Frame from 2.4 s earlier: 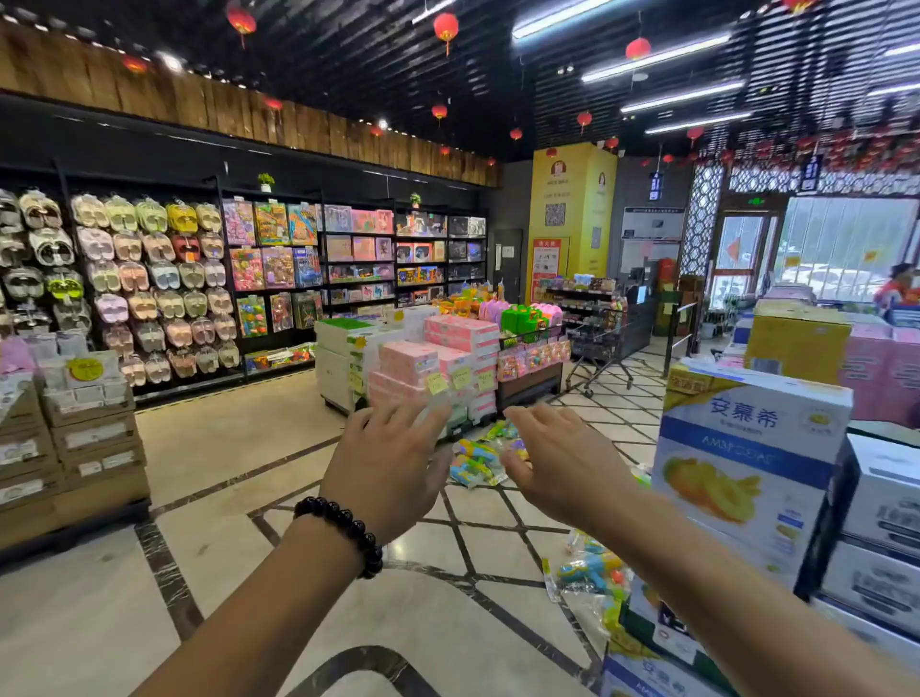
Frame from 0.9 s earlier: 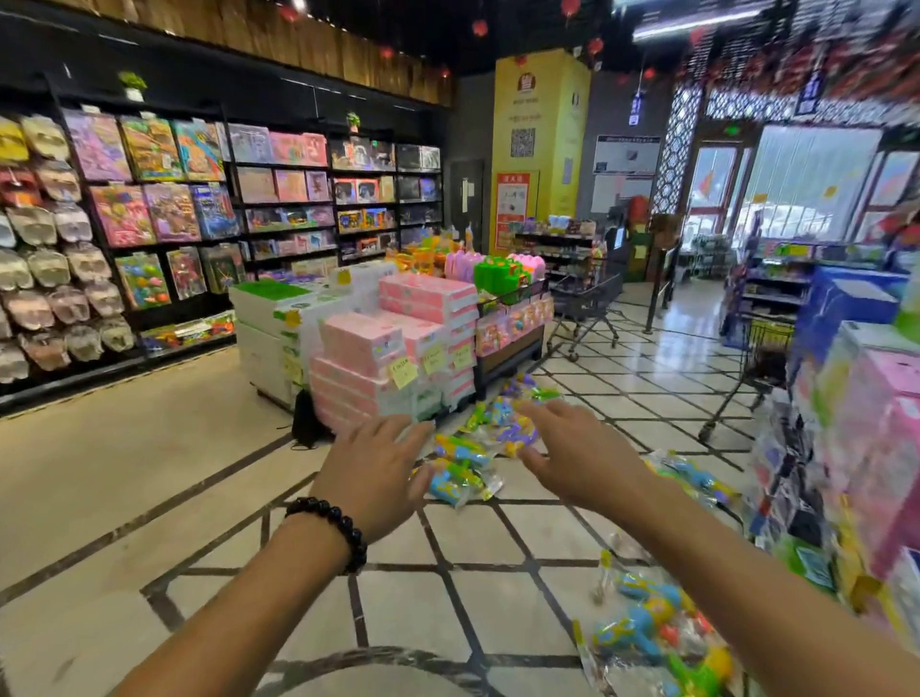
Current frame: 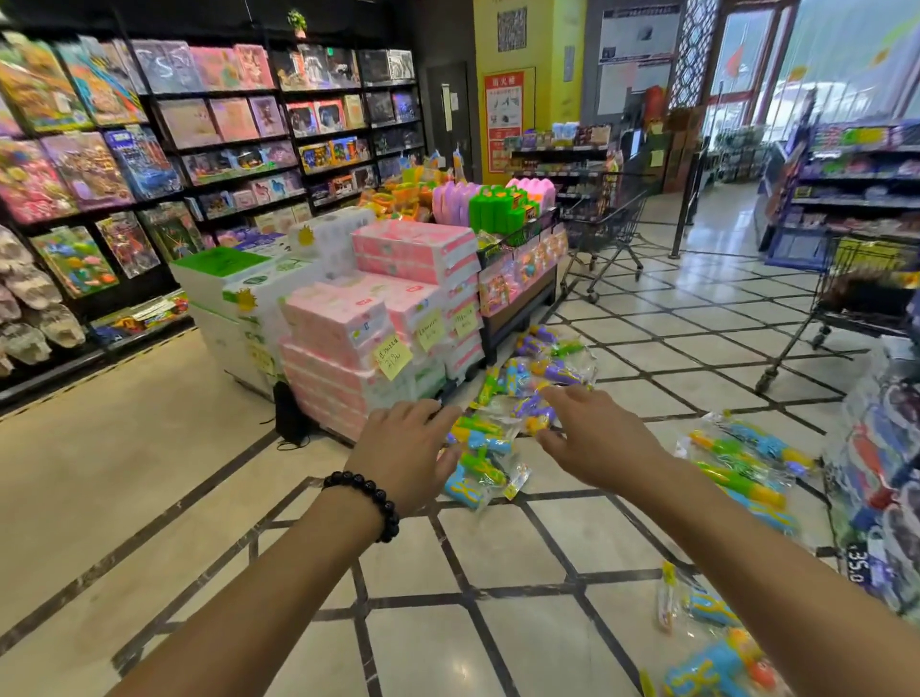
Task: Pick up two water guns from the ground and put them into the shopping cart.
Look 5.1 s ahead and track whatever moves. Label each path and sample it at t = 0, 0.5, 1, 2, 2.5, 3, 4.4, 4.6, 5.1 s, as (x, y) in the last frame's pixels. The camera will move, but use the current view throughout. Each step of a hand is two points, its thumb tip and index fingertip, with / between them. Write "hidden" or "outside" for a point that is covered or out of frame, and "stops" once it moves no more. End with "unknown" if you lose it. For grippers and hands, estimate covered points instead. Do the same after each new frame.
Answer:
blue water gun with red fish: (463, 492) (463, 492) (463, 492) (463, 492) (463, 492) (463, 492) (446, 490) (446, 473) (453, 389)
green and yellow water gun: (482, 467) (482, 467) (482, 467) (482, 467) (482, 467) (482, 467) (470, 460) (467, 449) (480, 368)
left hand: (457, 448)/(458, 413) (452, 372)/(451, 359) (454, 332)/(454, 323) (459, 352)/(455, 346) (456, 410)/(454, 406) (456, 466)/(450, 462) (455, 478)/(434, 469) (453, 460)/(435, 454) (461, 377)/(449, 364)
right hand: (539, 431)/(540, 392) (510, 358)/(512, 335) (493, 329)/(495, 317) (490, 346)/(486, 342) (483, 404)/(483, 402) (487, 462)/(483, 452) (480, 471)/(474, 451) (475, 460)/(471, 442) (483, 381)/(484, 357)

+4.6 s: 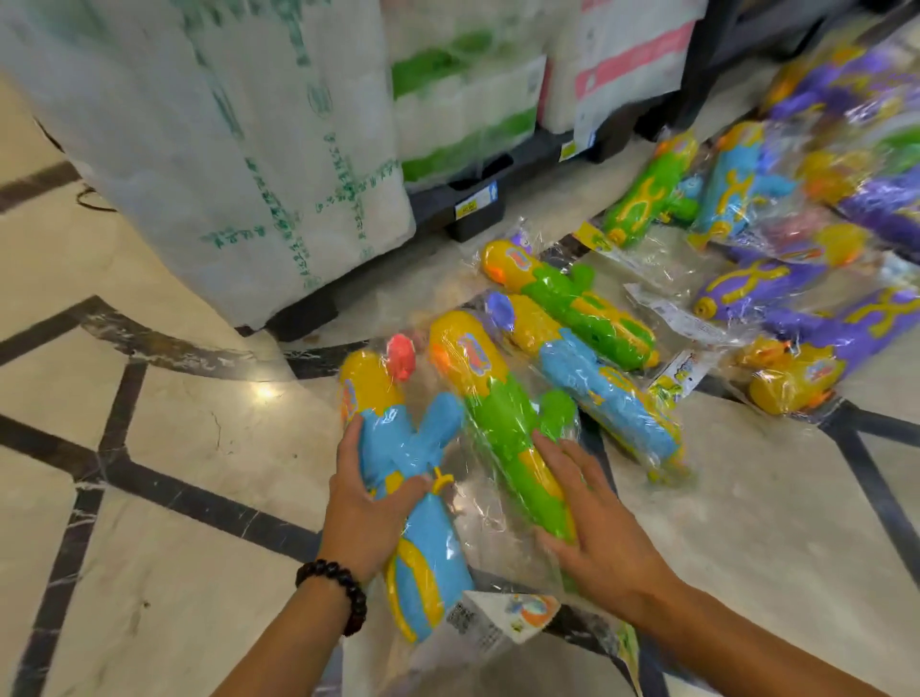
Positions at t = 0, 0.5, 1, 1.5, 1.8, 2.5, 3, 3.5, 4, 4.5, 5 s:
blue water gun with red fish: (398, 492) hidden hidden hidden hidden hidden hidden hidden hidden hidden outside
green and yellow water gun: (510, 435) outside hidden hidden hidden hidden hidden hidden hidden hidden outside

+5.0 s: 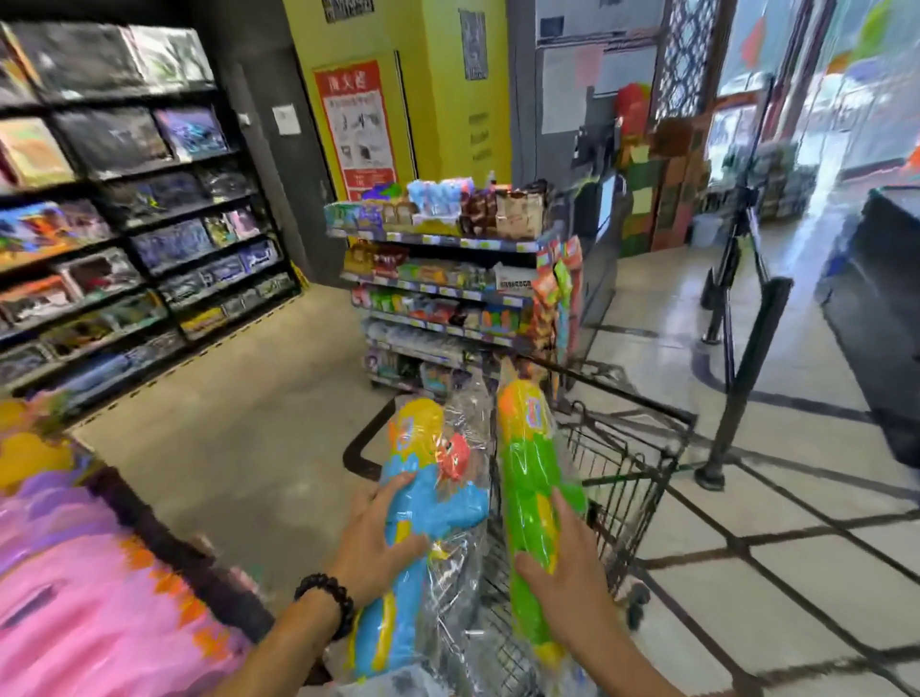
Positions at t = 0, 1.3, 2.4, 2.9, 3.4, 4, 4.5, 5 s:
blue water gun with red fish: (402, 535) (458, 524) (462, 556) (460, 560) (460, 560) (460, 560) hidden hidden
green and yellow water gun: (533, 517) (518, 545) (497, 580) (494, 578) (494, 578) (494, 578) hidden hidden
left hand: (429, 540)/(416, 477) (467, 539)/(477, 509) (463, 573)/(470, 546) (479, 521)/(490, 503) (462, 382)/(471, 363) (334, 416)/(322, 389) outside unknown
right hand: (518, 557)/(552, 486) (495, 558)/(527, 541) (467, 604)/(497, 582) (488, 540)/(506, 523) (479, 380)/(488, 358) (377, 380)/(361, 355) outside unknown

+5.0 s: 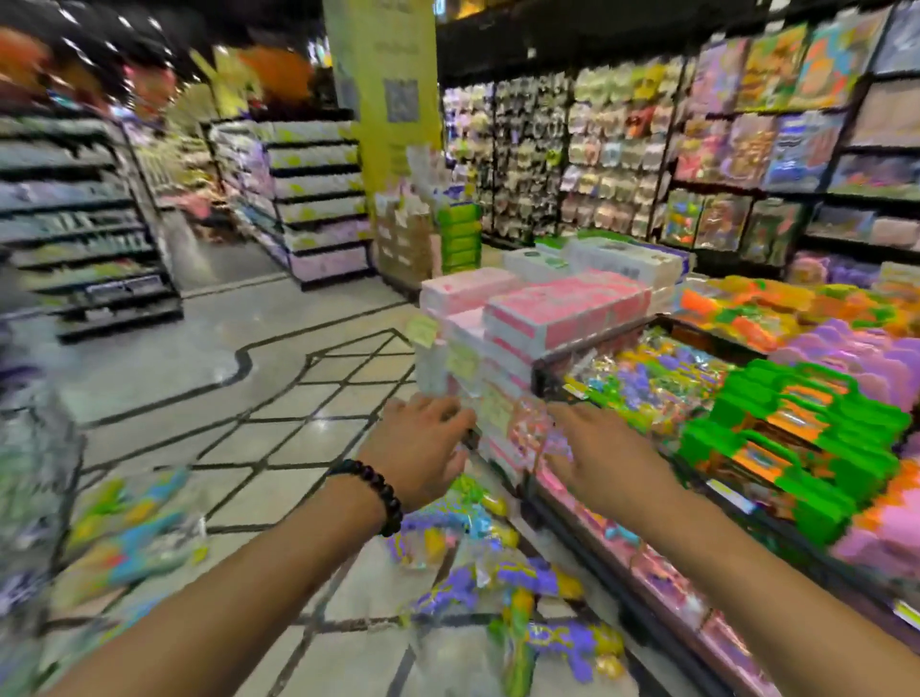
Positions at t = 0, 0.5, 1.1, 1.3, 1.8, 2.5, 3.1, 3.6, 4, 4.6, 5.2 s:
left hand: (465, 457)/(465, 428) (298, 434)/(301, 401) (299, 371)/(297, 351) (238, 363)/(239, 346) (225, 324)/(231, 310) (298, 284)/(305, 278) (323, 278)/(333, 276) (331, 294)/(340, 293) (341, 304)/(351, 303) (367, 363)/(376, 361) (390, 433)/(399, 428)
right hand: (543, 451)/(543, 403) (402, 396)/(399, 366) (356, 345)/(353, 327) (297, 344)/(295, 326) (278, 313)/(282, 301) (334, 284)/(341, 281) (342, 284)/(355, 280) (344, 303)/(358, 302) (356, 316)/(369, 315) (381, 372)/(390, 372) (400, 442)/(412, 435)

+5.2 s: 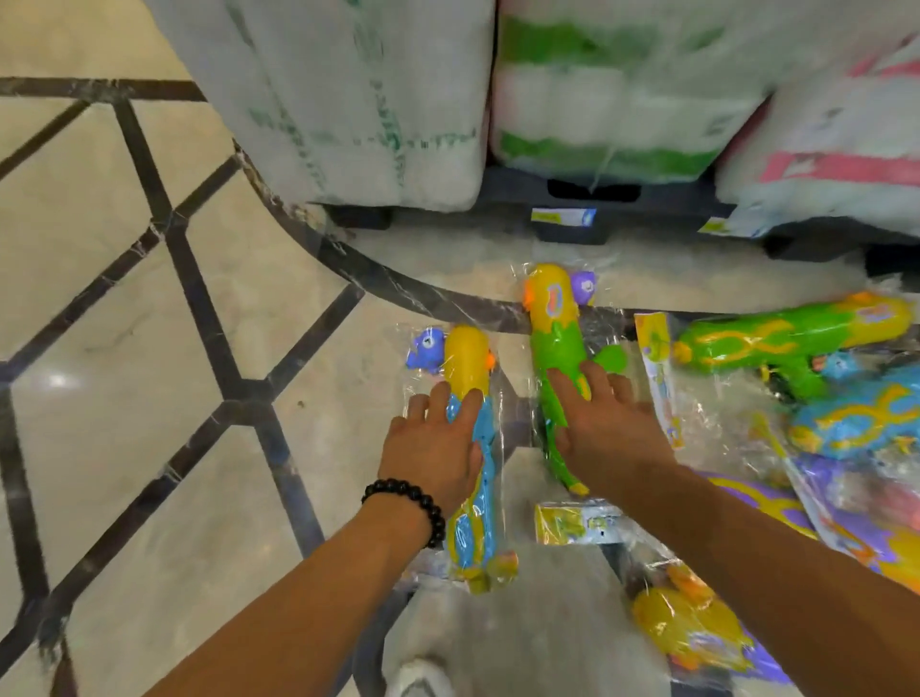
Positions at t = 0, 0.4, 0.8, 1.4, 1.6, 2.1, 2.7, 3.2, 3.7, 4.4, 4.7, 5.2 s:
blue water gun with purple fish: (470, 450) (470, 450) (444, 477) (608, 569) hidden hidden hidden hidden hidden hidden hidden hidden
green water gun with purple fish: (562, 377) (561, 378) (556, 400) (919, 384) hidden hidden hidden hidden hidden hidden hidden hidden
left hand: (479, 439)/(475, 388) (507, 446)/(493, 386) (470, 489)/(480, 412) (860, 609)/(883, 136) unknown
right hand: (560, 431)/(555, 368) (537, 425)/(542, 353) (544, 467)/(542, 380) outside unknown

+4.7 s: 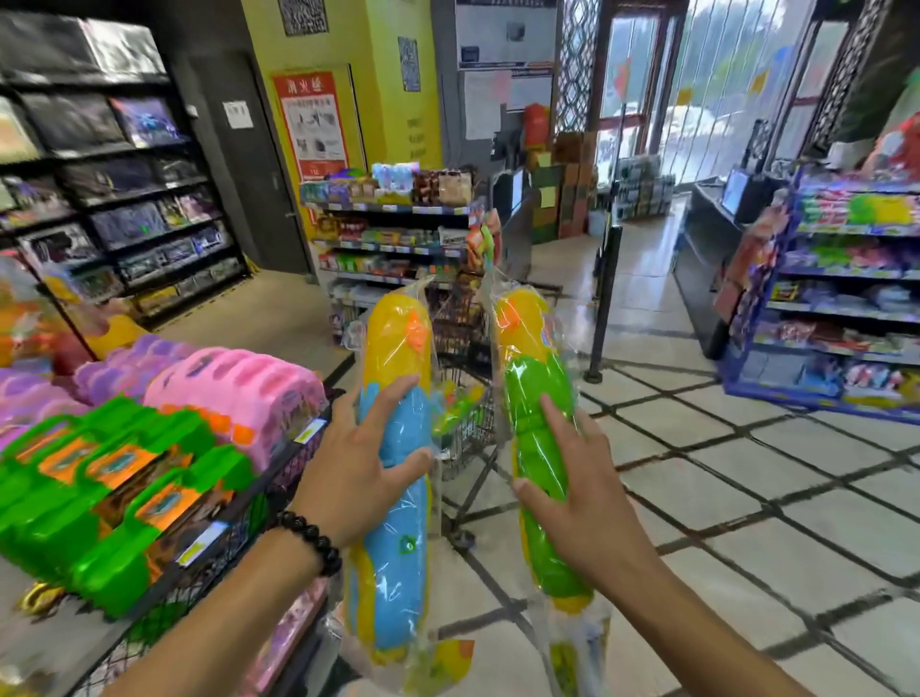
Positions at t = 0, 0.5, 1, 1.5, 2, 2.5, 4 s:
blue water gun with purple fish: (394, 474) (428, 338) (423, 286) (431, 280) (436, 316) (444, 362) (446, 398)
green water gun with purple fish: (545, 447) (529, 319) (493, 272) (482, 271) (470, 317) (478, 374) (482, 408)
left hand: (432, 453)/(414, 376) (445, 335)/(431, 289) (439, 287)/(431, 254) (444, 279)/(441, 256) (449, 307)/(450, 289) (453, 350)/(458, 333) (458, 389)/(461, 375)
right hand: (514, 482)/(550, 393) (513, 351)/(531, 296) (483, 290)/(497, 255) (472, 283)/(485, 259) (455, 315)/(473, 301) (461, 366)/(477, 352) (464, 397)/(483, 384)

